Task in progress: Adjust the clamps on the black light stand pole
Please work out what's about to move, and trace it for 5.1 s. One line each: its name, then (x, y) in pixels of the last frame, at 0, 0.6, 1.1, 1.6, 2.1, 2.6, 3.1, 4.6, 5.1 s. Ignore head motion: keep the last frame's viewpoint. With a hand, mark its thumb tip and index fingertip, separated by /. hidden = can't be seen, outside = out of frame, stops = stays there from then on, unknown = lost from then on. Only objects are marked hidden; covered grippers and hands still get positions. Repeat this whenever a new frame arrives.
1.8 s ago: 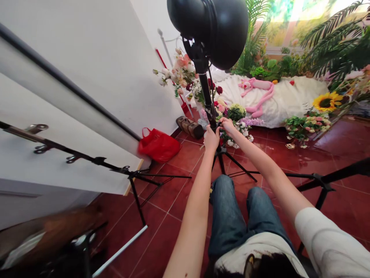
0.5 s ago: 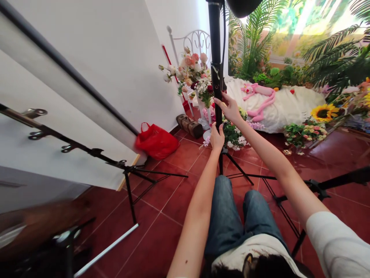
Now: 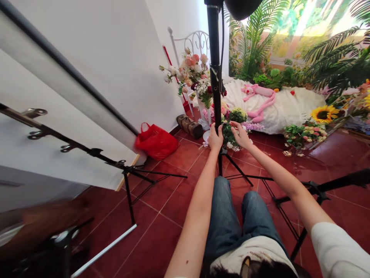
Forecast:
black light stand with dome reflector lamp: (217, 110) (218, 111) (217, 108) (217, 109) (217, 108) (216, 111) (217, 114) (260, 143) (260, 143)
black light stand with boxy LED light: (341, 182) (341, 182) (341, 182) (341, 182) (341, 182) (341, 182) (341, 182) outside outside
left hand: (220, 126)/(217, 124) (219, 126)/(216, 124) (219, 126)/(217, 124) (219, 126)/(217, 124) (220, 126)/(217, 124) (221, 126)/(218, 124) (221, 127)/(216, 124) outside outside
right hand: (231, 127)/(228, 121) (223, 130)/(220, 122) (222, 119)/(224, 116) (222, 121)/(223, 121) (224, 118)/(224, 125) (223, 123)/(228, 125) (262, 172)/(261, 169) outside (367, 183)/outside

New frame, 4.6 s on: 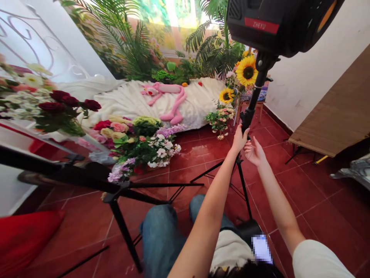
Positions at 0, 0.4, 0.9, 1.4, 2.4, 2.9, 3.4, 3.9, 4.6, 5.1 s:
right hand: (251, 135)/(249, 142) (246, 142)/(250, 146) (248, 138)/(249, 134) (239, 120)/(248, 100) (248, 115)/(255, 95) (250, 135)/(250, 144) (249, 136)/(248, 144) (247, 140)/(252, 143) (250, 135)/(249, 149) (251, 132)/(247, 148)

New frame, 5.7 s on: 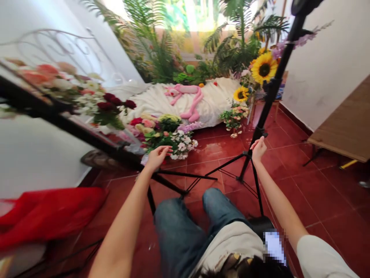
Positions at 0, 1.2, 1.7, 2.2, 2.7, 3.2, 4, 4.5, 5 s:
black light stand with dome reflector lamp: (119, 156) (75, 126) (66, 130) (70, 128) (57, 130) (43, 136) (80, 143) (98, 146) (89, 148)
black light stand with boxy LED light: (263, 117) (231, 153) stops
left hand: (171, 147)/(171, 148) (88, 144)/(107, 146) (86, 144)/(107, 146) (84, 145)/(107, 147) (86, 145)/(107, 148) (86, 144)/(109, 144) (133, 153)/(119, 151) (135, 157)/(125, 156) (134, 156)/(125, 157)
right hand: (264, 137)/(254, 145) (105, 139)/(128, 148) unknown

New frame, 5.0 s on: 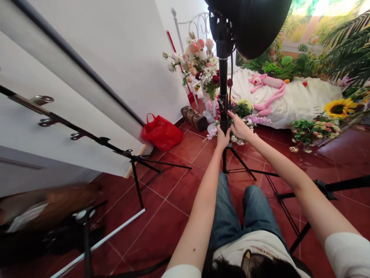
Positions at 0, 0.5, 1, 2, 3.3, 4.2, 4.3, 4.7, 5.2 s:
black light stand with dome reflector lamp: (224, 112) (224, 113) (223, 112) (229, 117) (255, 138) stops
black light stand with boxy LED light: (345, 185) (345, 185) (345, 185) (345, 185) outside outside outside outside outside
left hand: (229, 128)/(223, 125) (228, 130)/(223, 125) (228, 129)/(224, 126) (229, 135)/(221, 134) outside outside outside outside unknown
right hand: (230, 125)/(226, 112) (224, 121)/(221, 114) (223, 125)/(222, 114) (310, 178)/(305, 171) outside outside outside outside outside

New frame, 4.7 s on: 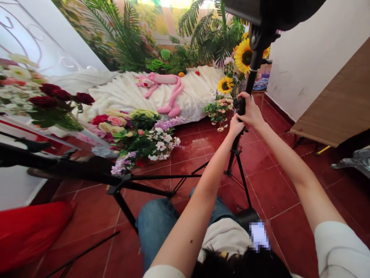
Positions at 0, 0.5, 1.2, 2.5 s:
right hand: (237, 111)/(237, 94) (240, 125)/(243, 106) (246, 124)/(244, 136) (243, 130)/(246, 126)

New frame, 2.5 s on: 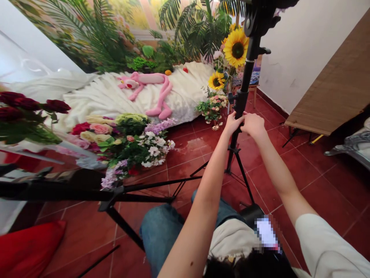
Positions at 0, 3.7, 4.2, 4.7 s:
black light stand with dome reflector lamp: (78, 192) outside outside outside
black light stand with boxy LED light: (240, 107) (219, 151) stops
right hand: (242, 127)/(244, 123) (24, 176)/(46, 175) outside outside

